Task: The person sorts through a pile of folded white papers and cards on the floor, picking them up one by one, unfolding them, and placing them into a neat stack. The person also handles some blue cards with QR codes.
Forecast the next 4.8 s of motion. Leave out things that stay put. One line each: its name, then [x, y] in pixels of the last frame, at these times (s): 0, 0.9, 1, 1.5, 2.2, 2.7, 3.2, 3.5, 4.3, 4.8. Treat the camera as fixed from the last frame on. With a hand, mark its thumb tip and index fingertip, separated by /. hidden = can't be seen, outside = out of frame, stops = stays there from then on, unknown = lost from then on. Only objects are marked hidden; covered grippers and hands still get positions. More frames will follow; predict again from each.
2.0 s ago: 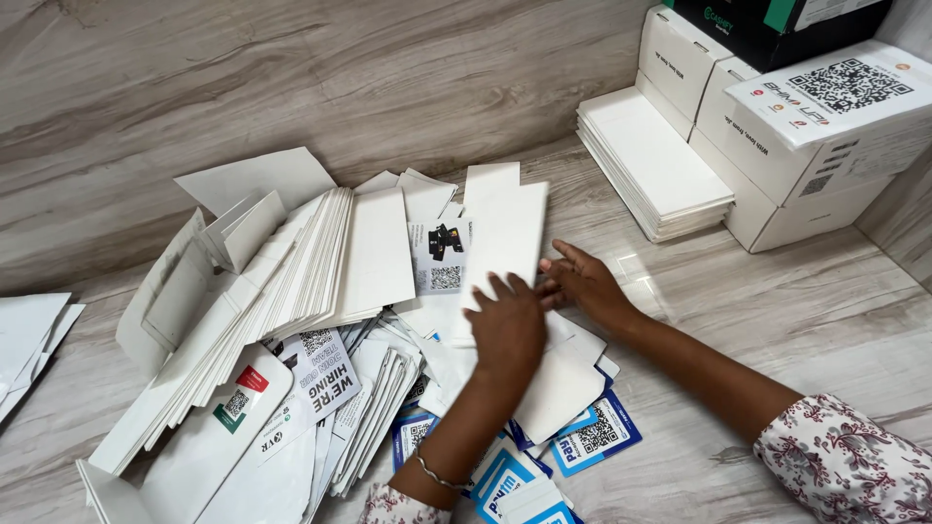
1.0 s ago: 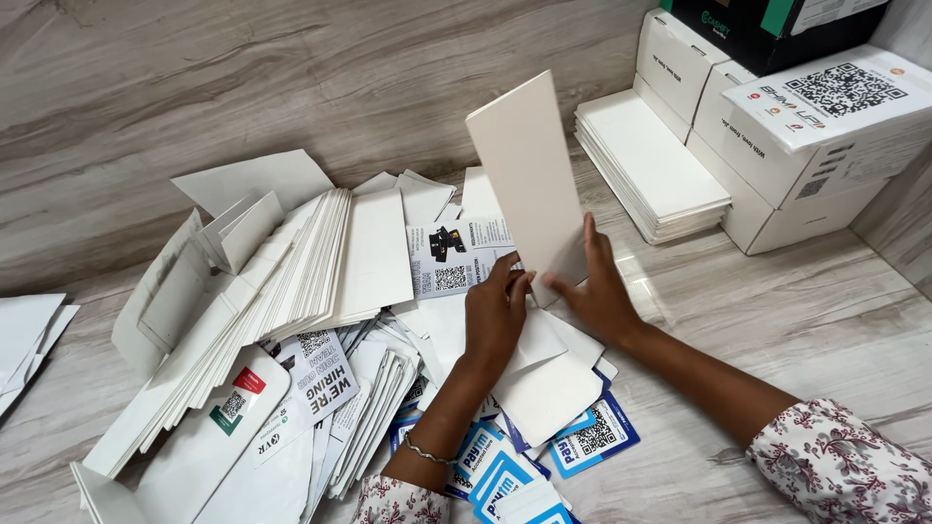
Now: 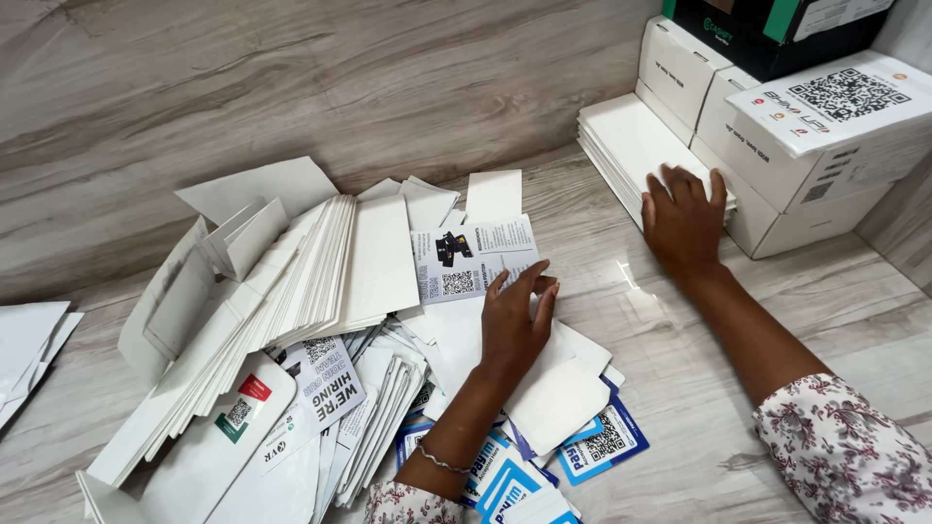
bunch of white envelopes: hidden hidden hidden hidden hidden hidden [377, 241] [419, 252] [542, 275] [545, 283]
left hand: [553, 290]/[546, 265] [554, 297]/[550, 278] [554, 298]/[551, 279] [560, 307]/[554, 288] [562, 308]/[555, 288] [568, 306]/[553, 284] [411, 276]/[373, 255] [447, 275]/[438, 271] [271, 300]/[210, 329] [331, 257]/[331, 265]
right hand: [646, 198]/[653, 183] [588, 188]/[592, 151] [585, 185]/[591, 144] [602, 177]/[591, 140] [572, 188]/[583, 186] [575, 247]/[571, 236] [584, 268]/[575, 255] [559, 268]/[548, 250] [539, 274]/[553, 242] [544, 263]/[546, 248]

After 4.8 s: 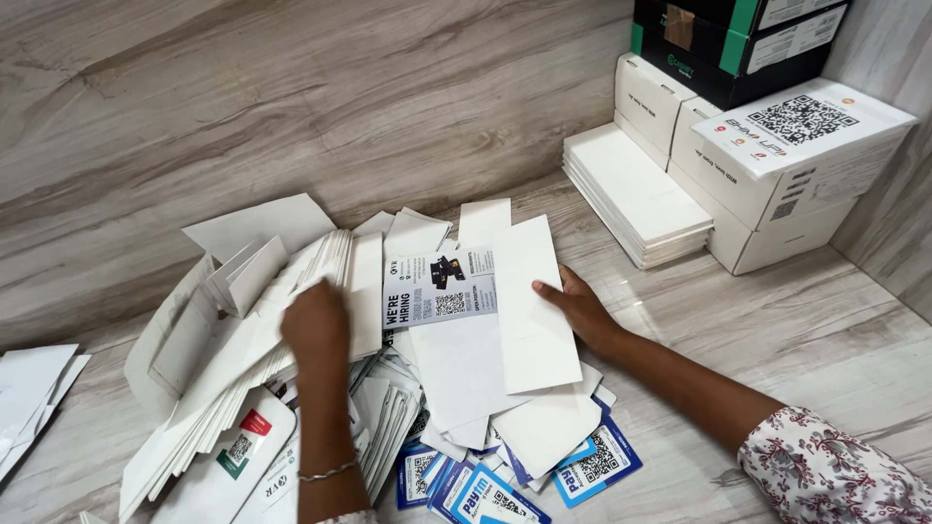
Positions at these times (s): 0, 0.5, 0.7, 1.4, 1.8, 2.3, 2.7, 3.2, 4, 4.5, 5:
bunch of white envelopes: [536, 304] [523, 306] [526, 309] [521, 307] [533, 285] [544, 241] [542, 236] [536, 226] [575, 126] [630, 156] [633, 153]
left hand: [332, 286]/[332, 294] [470, 359]/[475, 307] [293, 306]/[239, 305] [468, 327]/[504, 305] [517, 309]/[475, 243] [540, 304]/[500, 252] [511, 294]/[513, 290] [514, 296]/[514, 290] [524, 295]/[524, 280] [511, 289]/[510, 276] [291, 305]/[229, 321]
right hand: [533, 286]/[536, 271] [535, 301]/[542, 266] [536, 301]/[545, 265] [542, 282]/[542, 264] [540, 282]/[555, 239] [548, 275]/[572, 227] [522, 322]/[594, 237] [516, 318]/[591, 234] [591, 246]/[613, 176] [629, 217]/[641, 188] [567, 286]/[563, 272]

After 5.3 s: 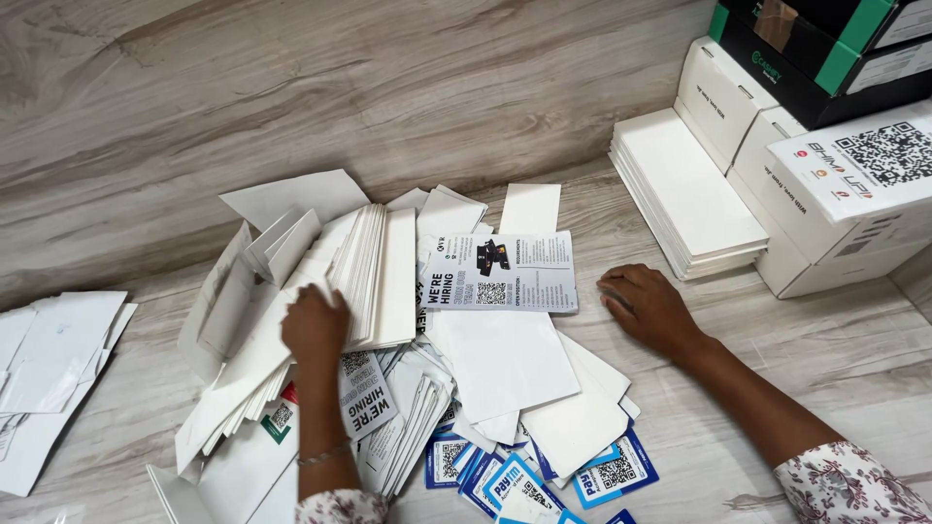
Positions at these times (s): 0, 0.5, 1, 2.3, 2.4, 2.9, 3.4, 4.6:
bunch of white envelopes: [269, 342] [577, 317] [574, 313] [585, 321] [581, 315] [607, 234] [573, 226] [692, 179]
left hand: [338, 290]/[313, 298] [560, 428]/[561, 336] [337, 313]/[304, 322] [486, 330]/[522, 332] [532, 340]/[567, 341] [583, 317]/[552, 247] [566, 302]/[559, 287] [569, 306]/[575, 291]
right hand: [603, 302]/[600, 286] [581, 325]/[583, 276] [579, 311]/[590, 272] [595, 292]/[593, 269] [591, 302]/[591, 266] [609, 266]/[638, 215] [554, 330]/[623, 256] [679, 221]/[669, 213]

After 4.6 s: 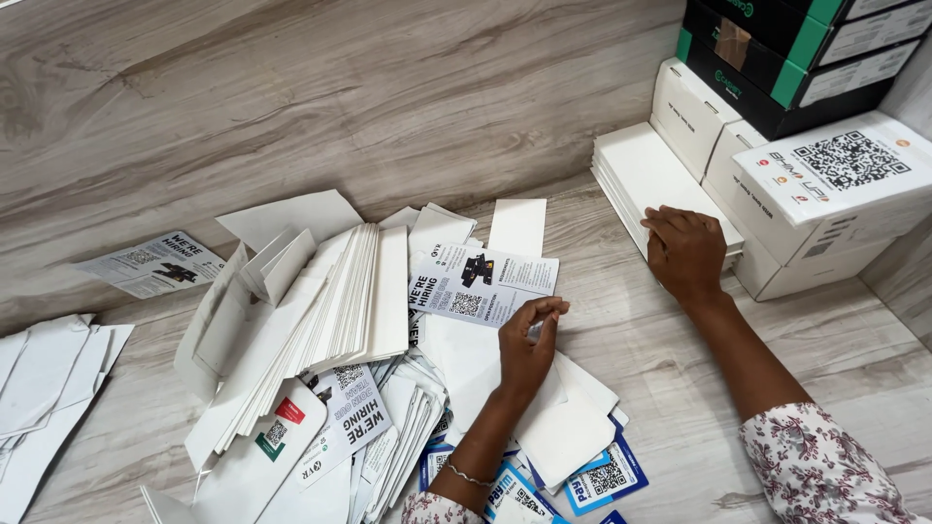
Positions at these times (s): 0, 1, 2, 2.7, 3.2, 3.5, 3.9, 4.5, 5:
bunch of white envelopes: hidden [280, 347] [522, 328] [522, 322] [522, 324] [522, 322] [536, 298] [569, 248] [533, 232]
left hand: [553, 313]/[558, 299] [317, 333]/[300, 348] [306, 335]/[265, 346] [476, 317]/[445, 291] [325, 329]/[277, 344] [406, 323]/[407, 332] [566, 338]/[527, 297] [543, 313]/[518, 267] [544, 338]/[536, 292]
right hand: [655, 229]/[645, 222] [553, 314]/[544, 309] [546, 314]/[564, 280] [547, 310]/[555, 281] [547, 310]/[556, 281] [547, 308]/[553, 281] [556, 301]/[563, 271] [575, 274]/[592, 237] [541, 322]/[594, 247]

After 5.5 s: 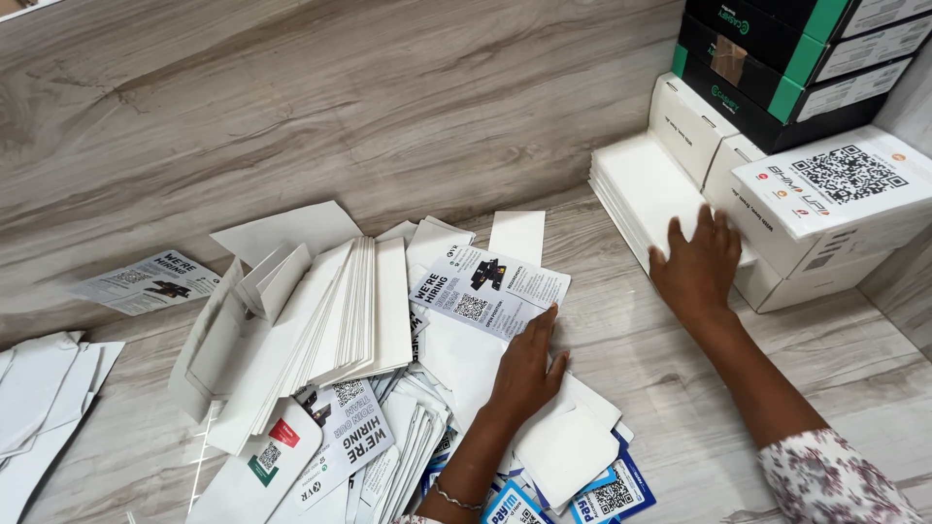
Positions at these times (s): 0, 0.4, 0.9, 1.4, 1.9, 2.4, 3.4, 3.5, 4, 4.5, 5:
bunch of white envelopes: hidden hidden hidden [301, 324] [340, 334] [313, 325] [309, 325] [309, 326] [340, 335] [342, 331] [575, 234]
left hand: [565, 356]/[553, 305] [565, 356]/[562, 318] [461, 306]/[442, 279] [316, 325]/[270, 340] [386, 334]/[336, 316] [345, 329]/[289, 320] [354, 325]/[295, 316] [355, 326]/[294, 317] [377, 352]/[313, 315] [362, 337]/[304, 338] [534, 300]/[508, 284]
right hand: [646, 248]/[668, 215] [653, 241]/[648, 229] [586, 306]/[576, 299] [587, 301]/[580, 292] [588, 301]/[582, 294] [586, 301]/[579, 294] [585, 302]/[579, 293] [584, 302]/[579, 294] [586, 304]/[580, 295] [584, 303]/[576, 293] [558, 322]/[569, 276]

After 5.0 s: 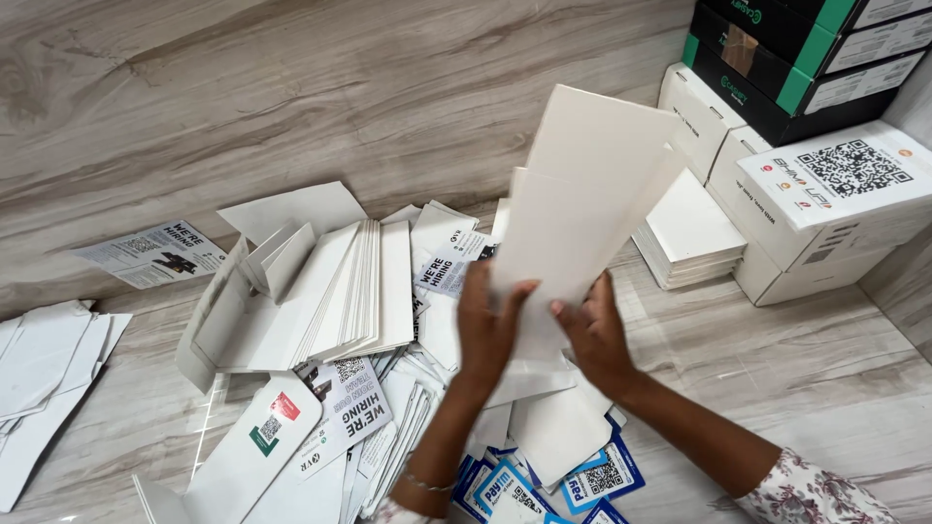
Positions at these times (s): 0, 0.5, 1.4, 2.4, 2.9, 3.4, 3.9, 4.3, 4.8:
bunch of white envelopes: [575, 218] [565, 254] [646, 154] [667, 187] stops
left hand: [532, 283]/[508, 267] [548, 297]/[525, 263] [550, 297]/[533, 271] [553, 304]/[552, 292] [516, 286]/[511, 273] [324, 299]/[276, 313] [358, 297]/[300, 307] [363, 306]/[319, 304] [397, 309]/[337, 304]
right hand: [556, 306]/[569, 262] [572, 304]/[607, 250] [638, 243]/[658, 200] [650, 224]/[652, 216] [639, 233]/[634, 222] [570, 300]/[567, 285] stops

